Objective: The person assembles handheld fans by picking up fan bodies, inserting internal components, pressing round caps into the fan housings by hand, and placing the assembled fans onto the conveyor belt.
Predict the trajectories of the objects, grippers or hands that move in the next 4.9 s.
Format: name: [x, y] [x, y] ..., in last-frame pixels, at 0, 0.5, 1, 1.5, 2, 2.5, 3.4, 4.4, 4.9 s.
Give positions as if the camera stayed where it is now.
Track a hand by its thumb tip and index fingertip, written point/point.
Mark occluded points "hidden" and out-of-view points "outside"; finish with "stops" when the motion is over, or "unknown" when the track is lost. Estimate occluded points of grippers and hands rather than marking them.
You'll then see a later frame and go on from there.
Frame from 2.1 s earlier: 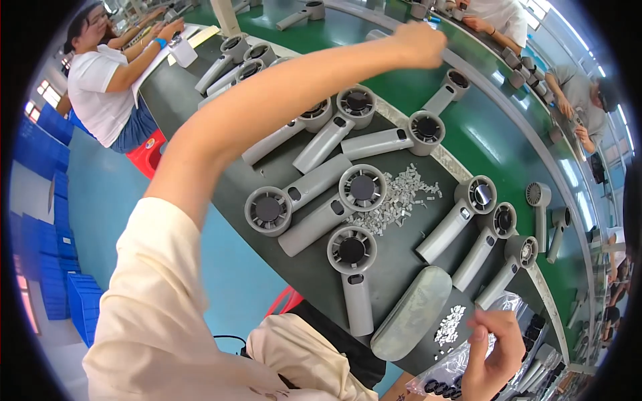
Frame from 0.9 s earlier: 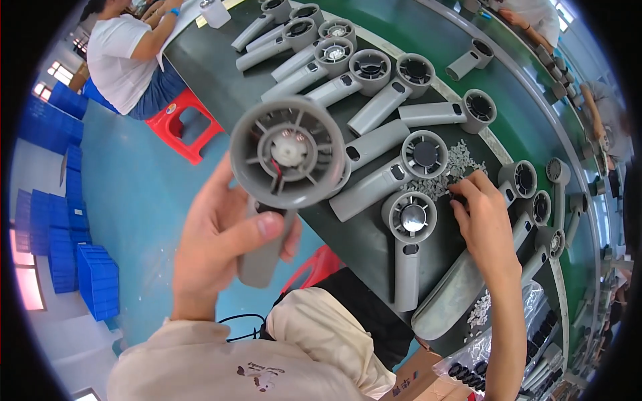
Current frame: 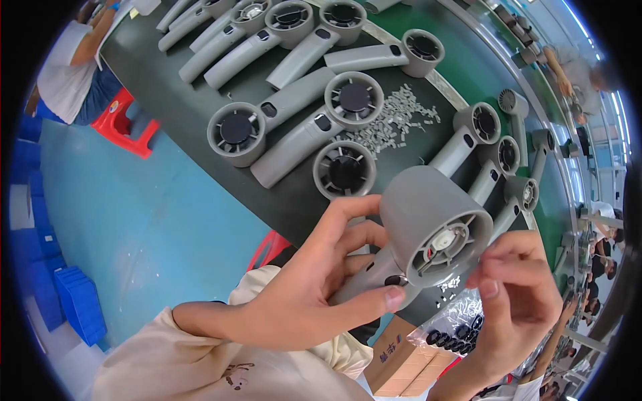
gray handheld fan: [416, 241] [442, 263] [442, 268] [434, 260] [419, 268] [441, 296] [453, 293] [450, 269] [461, 290]
round black cap: hidden hidden hidden hidden hidden [480, 334] [501, 325] stops
small gray plastic clip: [473, 281] [483, 299] hidden hidden hidden hidden hidden hidden hidden
left hand: [394, 299]/[385, 200] [419, 314]/[414, 226] [410, 320]/[413, 230] [403, 311]/[407, 226] [401, 317]/[407, 236] [424, 327]/[434, 265] [441, 319]/[443, 266] [432, 311]/[424, 232] [428, 344]/[440, 253]
right hand: [476, 281]/[488, 266] [487, 311]/[503, 304] [466, 303]/[475, 297] [450, 297]/[463, 288] [434, 299]/[475, 306] [477, 330]/[487, 322] [496, 329]/[505, 332] [510, 348]/[520, 304] [483, 341]/[519, 314]

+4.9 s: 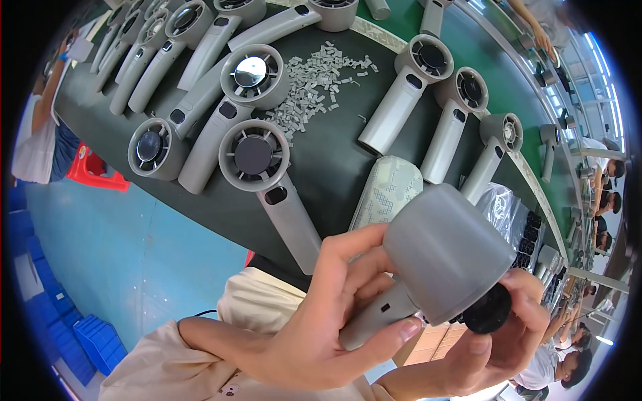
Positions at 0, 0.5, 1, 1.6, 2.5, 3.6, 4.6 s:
gray handheld fan: [431, 269] [442, 279] [447, 282] [438, 275] [430, 261] [477, 291] [475, 294]
round black cap: [488, 309] [504, 313] hidden hidden hidden [474, 310] [471, 330]
left hand: [403, 338]/[390, 226] [396, 336]/[374, 240] [401, 339]/[377, 248] [402, 330]/[380, 237] [407, 323]/[396, 232] [470, 353]/[490, 244] [466, 354]/[494, 280]
right hand: [470, 335]/[518, 290] [467, 326]/[525, 298] [469, 323]/[524, 300] [458, 301]/[488, 301] [453, 299]/[484, 278] [495, 338]/[495, 239] [480, 351]/[493, 239]

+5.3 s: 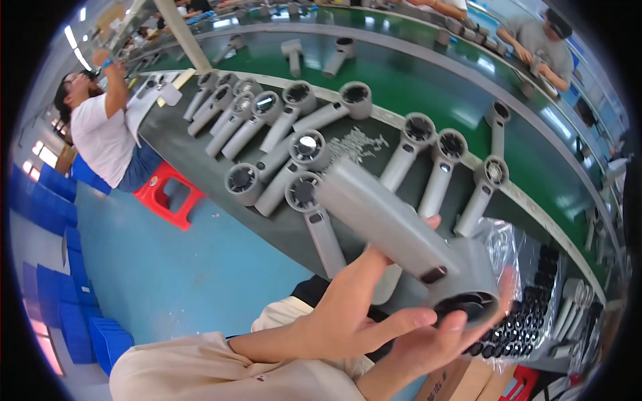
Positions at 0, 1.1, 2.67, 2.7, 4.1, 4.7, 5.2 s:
gray handheld fan: [421, 246] [478, 233] [431, 291] [431, 290] [430, 276] [414, 258] [435, 298]
gray handheld fan: [292, 54] [292, 54] [292, 54] [292, 54] [241, 42] [243, 107] [315, 222]
round black cap: [462, 309] [453, 322] hidden hidden hidden [405, 289] [434, 328]
left hand: [428, 321]/[415, 220] [436, 334]/[449, 243] [425, 351]/[452, 278] [425, 349]/[450, 276] [251, 48]/[249, 45] [293, 169]/[273, 145] [406, 331]/[380, 272]
right hand: [468, 314]/[498, 269] [476, 324]/[470, 265] [454, 338]/[485, 271] [453, 337]/[483, 270] [455, 290]/[465, 258] [376, 305]/[454, 239] [440, 338]/[480, 266]

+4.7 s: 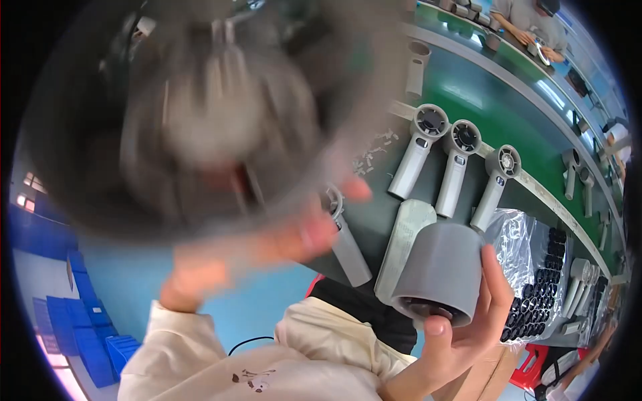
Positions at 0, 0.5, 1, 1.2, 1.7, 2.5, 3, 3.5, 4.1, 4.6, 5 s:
gray handheld fan: [437, 276] [494, 381] [507, 349] [503, 342] [466, 334] [464, 319] [342, 261] [357, 268] [461, 71] [370, 72] [370, 72]
gray handheld fan: [216, 130] [352, 304] [366, 308] [368, 303] [359, 258] [365, 245] [319, 203] [301, 201] [300, 227] [286, 200] [284, 214]
round black cap: [431, 309] [489, 396] [482, 372] [478, 362] [468, 336] [478, 305] [360, 242] [365, 242] [463, 54] [376, 56] [376, 56]
left hand: [299, 220]/[262, 181] [436, 346]/[405, 296] [449, 347]/[434, 297] [448, 342]/[437, 297] [424, 295]/[390, 262] [425, 298]/[390, 259] [406, 281]/[363, 214] [382, 268]/[361, 231] [275, 237]/[333, 259] [276, 211]/[318, 220] [284, 227]/[323, 228]
right hand: [406, 332]/[474, 246] [469, 351]/[498, 264] [488, 335]/[491, 262] [478, 327]/[492, 264] [423, 328]/[480, 255] [456, 313]/[456, 270] [449, 288]/[435, 256] [410, 324]/[439, 283] [451, 67]/[468, 76] [379, 172]/[373, 158] [371, 174]/[368, 167]

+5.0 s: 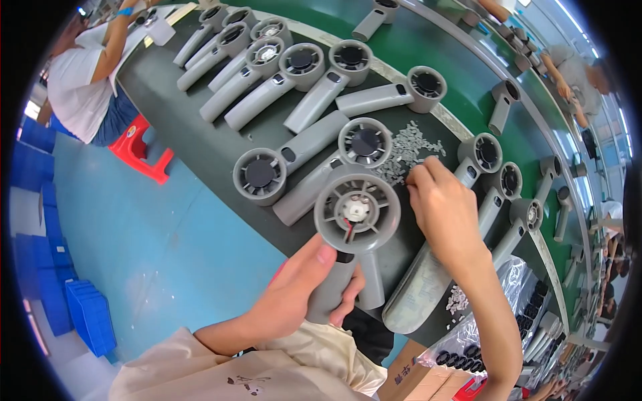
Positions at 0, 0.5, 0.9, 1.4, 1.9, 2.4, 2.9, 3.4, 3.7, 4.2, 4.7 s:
gray handheld fan: [348, 236] [397, 250] [425, 275] [426, 269] [425, 266] [416, 290] [434, 289] [444, 298] [453, 294] [454, 304] [462, 313]
round black cap: hidden hidden hidden hidden hidden [533, 346] [533, 346] [532, 336] [535, 334] [520, 328] [505, 333]
small gray plastic clip: [408, 181] [434, 290] [445, 306] [438, 288] [434, 287] hidden hidden hidden hidden hidden hidden
left hand: [326, 238]/[362, 243] [376, 267]/[401, 261] [403, 297]/[417, 294] [407, 301]/[416, 283] [407, 301]/[416, 285] [407, 313]/[412, 302] [425, 305]/[426, 304] [425, 291]/[438, 312] [441, 302]/[450, 304] [442, 328]/[448, 274] [436, 347]/[448, 273]
right hand: [416, 190]/[416, 182] [443, 294]/[448, 278] [455, 310]/[459, 305] [456, 294]/[459, 293] [449, 294]/[457, 293] [463, 329]/[477, 319] [502, 331]/[508, 327] [504, 334]/[510, 332] [516, 334]/[522, 336] [501, 361]/[517, 315] [470, 371]/[521, 321]

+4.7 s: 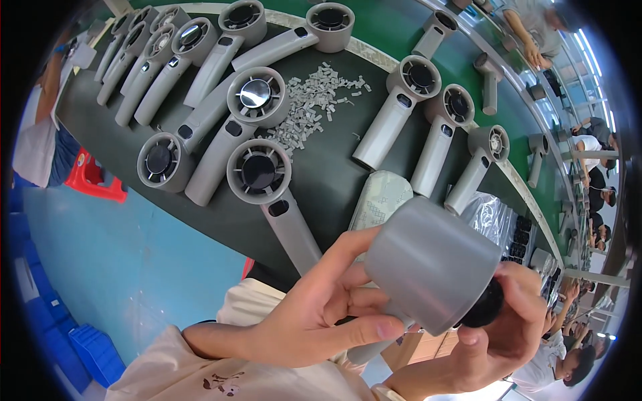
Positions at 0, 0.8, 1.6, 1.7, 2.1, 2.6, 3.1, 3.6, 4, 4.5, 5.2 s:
gray handheld fan: [421, 276] [422, 281] [420, 276] [425, 273] [455, 283] [474, 298] [478, 310] [476, 311] [461, 303] [476, 257] [488, 254]
round black cap: [483, 303] hidden [472, 283] [487, 286] [490, 336] [476, 336] [465, 340] [477, 345] [488, 348] [500, 351] [476, 359]
left hand: [393, 324]/[394, 226] [388, 335]/[395, 228] [398, 307]/[411, 234] [403, 307]/[412, 231] [450, 339]/[461, 216] [467, 355]/[491, 275] [471, 368]/[491, 302] [470, 356]/[489, 311] [473, 334]/[493, 264] [467, 350]/[480, 250] [461, 362]/[484, 265]
right hand: [444, 353]/[506, 277] [449, 319]/[499, 268] [471, 302]/[489, 219] [483, 286]/[476, 214] [485, 330]/[483, 243] [485, 353]/[500, 261] [470, 357]/[503, 290] [464, 354]/[497, 283] [436, 325]/[496, 261] [499, 352]/[498, 275] [477, 357]/[493, 289]

